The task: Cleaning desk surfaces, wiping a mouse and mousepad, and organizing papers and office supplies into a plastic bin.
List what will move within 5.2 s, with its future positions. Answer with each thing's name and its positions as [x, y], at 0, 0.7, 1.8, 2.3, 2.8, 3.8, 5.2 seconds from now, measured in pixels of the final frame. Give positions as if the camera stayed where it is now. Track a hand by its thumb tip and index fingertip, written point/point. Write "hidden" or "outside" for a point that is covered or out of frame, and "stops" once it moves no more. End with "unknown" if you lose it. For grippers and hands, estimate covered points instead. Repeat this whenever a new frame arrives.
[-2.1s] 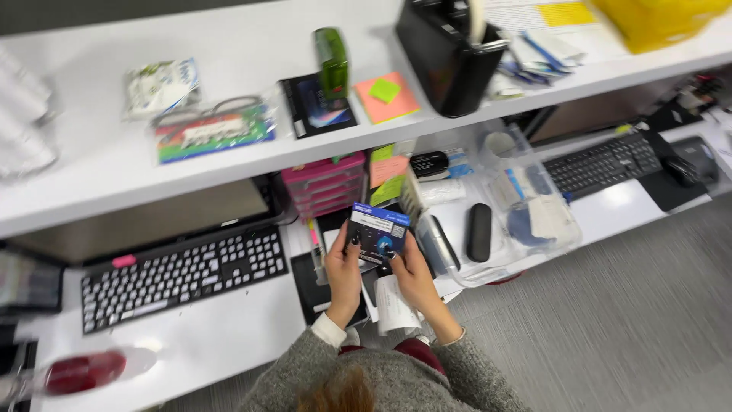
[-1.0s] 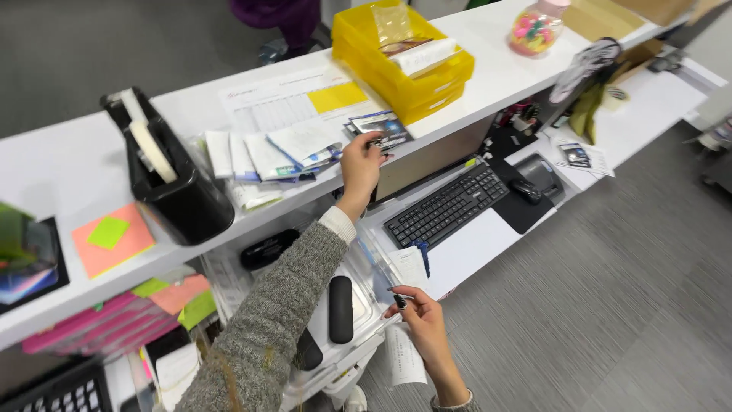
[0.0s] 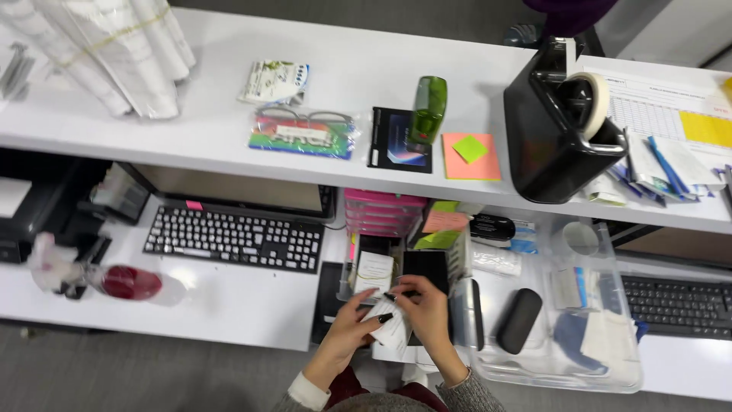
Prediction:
bunch of white paper receipts: [388, 322] [392, 317] [399, 315] [404, 314] [387, 272] [411, 318] [416, 329]
small stack of white receipts: [373, 272] hidden [382, 265] [381, 269] [380, 249] hidden hidden
left hand: [381, 322]/[376, 291] [381, 266]/[384, 239] [379, 277]/[367, 244] [373, 258]/[371, 252] [371, 252]/[373, 240] [355, 265]/[362, 252] [392, 291]/[363, 250]
right hand: [398, 297]/[400, 279] [402, 320]/[414, 289] [407, 311]/[410, 292] [412, 314]/[416, 293] [394, 271]/[401, 264] [421, 318]/[421, 299] [427, 330]/[426, 309]

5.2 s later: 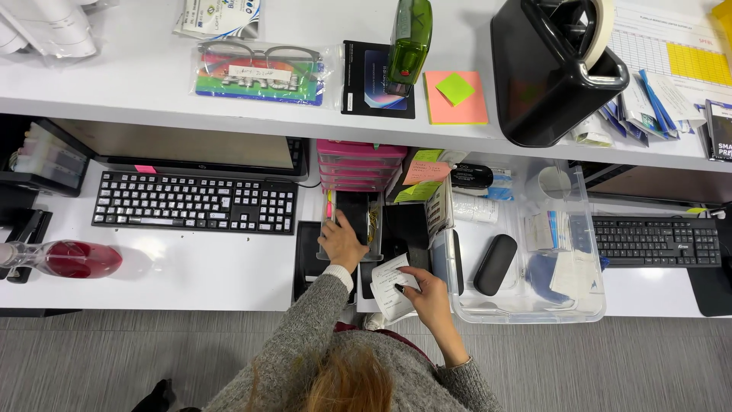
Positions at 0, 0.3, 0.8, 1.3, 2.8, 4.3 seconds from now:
bunch of white paper receipts: [393, 288] [394, 287] [385, 284] [367, 261] [293, 231] [257, 232]
black smartphone: [352, 215] [349, 213] [345, 207] [248, 238] [181, 263] [181, 263]
left hand: [367, 251]/[335, 211] [367, 246]/[335, 208] [355, 223]/[321, 193] [266, 269]/[233, 240] [279, 205]/[288, 182] [243, 209]/[254, 184]
right hand: [404, 289]/[403, 268] [406, 289]/[403, 269] [396, 285]/[393, 265] [375, 264]/[376, 234] [311, 253]/[327, 225] [348, 226]/[370, 207]

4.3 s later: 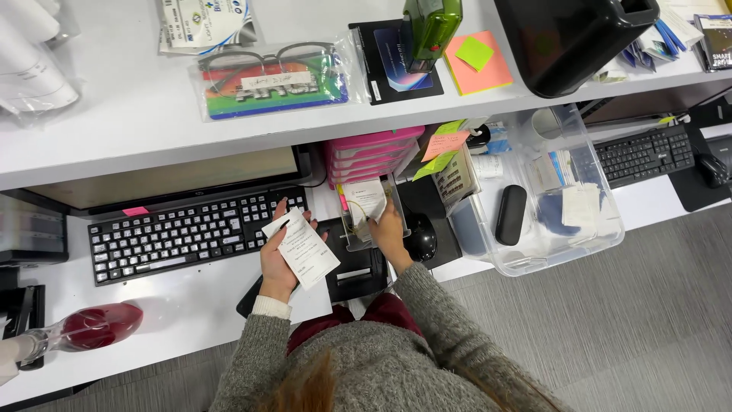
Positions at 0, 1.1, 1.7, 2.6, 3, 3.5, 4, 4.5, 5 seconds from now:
bunch of white paper receipts: [303, 247] [311, 251] [326, 245] [311, 239] [309, 240] [324, 246] [315, 243] [308, 232] [259, 244]
small stack of white receipts: [366, 200] [385, 207] hidden hidden hidden hidden hidden hidden hidden
left hand: [286, 228]/[285, 199] [294, 227]/[298, 204] [288, 211]/[309, 190] [272, 224]/[270, 182] [264, 214]/[278, 196] [296, 224]/[304, 193] [283, 218]/[292, 194] [282, 224]/[305, 196] [254, 245]/[258, 213]
right hand: [372, 219]/[390, 195] [399, 212]/[407, 203] [346, 249]/[338, 250] [343, 255]/[336, 245] [343, 255]/[339, 233] [340, 247]/[341, 244] [342, 260]/[333, 233] [347, 249]/[330, 233] [357, 226]/[352, 213]

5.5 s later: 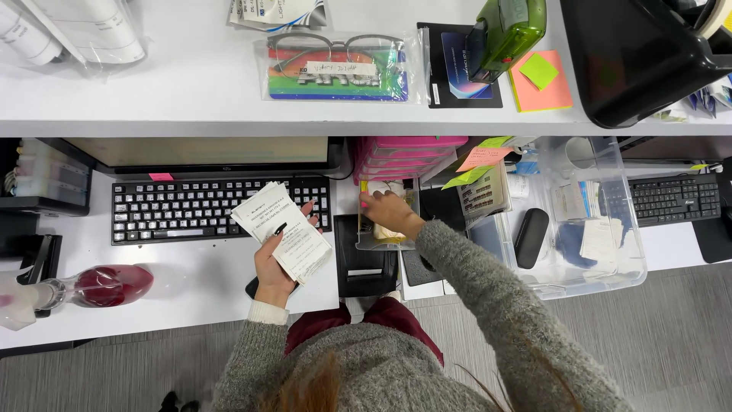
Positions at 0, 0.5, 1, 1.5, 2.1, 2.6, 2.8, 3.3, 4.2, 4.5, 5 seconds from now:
bunch of white paper receipts: [282, 231] [296, 225] [312, 225] [327, 231] [338, 232] [341, 225] [354, 207] [334, 207] [352, 238] [354, 239] [367, 247]
single white receipt: [385, 206] [390, 192] [395, 197] [388, 206] [390, 201] [398, 199] [367, 196] hidden hidden hidden hidden
left hand: [283, 232]/[289, 202] [295, 223]/[307, 200] [311, 221]/[322, 199] [325, 222]/[339, 208] [337, 218]/[351, 210] [346, 216]/[351, 206] [353, 205]/[359, 195] [323, 200]/[342, 187] [320, 192]/[359, 180] [317, 187]/[361, 185] [333, 190]/[376, 173]
right hand: [376, 213]/[367, 209] [404, 212]/[399, 212] [402, 214]/[402, 206] [403, 204]/[407, 198] [413, 205]/[405, 205] [400, 218]/[400, 218] [372, 230]/[376, 230] [377, 233]/[376, 221] [371, 242]/[348, 247] [390, 239]/[348, 243] [413, 241]/[345, 242]

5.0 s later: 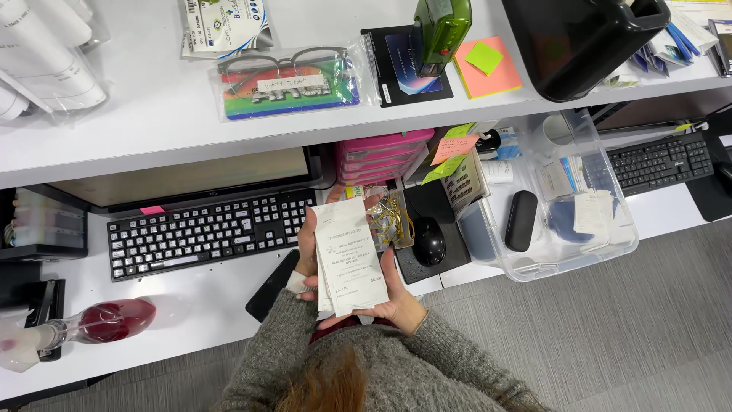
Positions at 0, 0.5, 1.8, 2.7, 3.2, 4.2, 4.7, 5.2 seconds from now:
bunch of white paper receipts: [348, 256] [347, 261] [345, 243] [361, 218] [360, 212] stops
black smartphone: [269, 291] [269, 291] [269, 291] [269, 291] [269, 291] [269, 291] [285, 279] [332, 263]
left hand: [305, 206]/[346, 184] [302, 203]/[338, 207] [314, 209]/[329, 196] [353, 256]/[342, 229] [345, 229]/[339, 230] [330, 235]/[327, 224] [300, 288]/[269, 262] [338, 259]/[317, 229]
right hand: [392, 245]/[327, 255] [369, 258]/[342, 266] [375, 242]/[365, 241] [372, 229]/[381, 219] [364, 248]/[354, 234] [372, 252]/[374, 239] [360, 260]/[360, 245] [328, 305]/[334, 263]

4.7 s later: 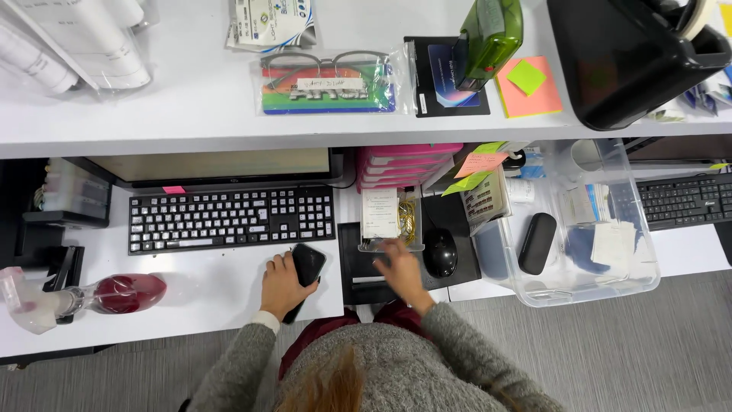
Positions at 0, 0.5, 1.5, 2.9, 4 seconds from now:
black smartphone: [302, 272] [352, 263] [378, 220] hidden hidden
spray bottle with red liquid: [105, 295] [105, 295] [105, 295] [105, 295] [142, 279]
left hand: [314, 282]/[286, 253] [355, 258]/[337, 226] [370, 257]/[371, 251] [352, 211]/[357, 202] [163, 292]/[144, 278]
right hand: [377, 262]/[378, 247] [341, 303]/[350, 262] [375, 247]/[397, 216] [399, 225]/[400, 213] [295, 272]/[290, 265]

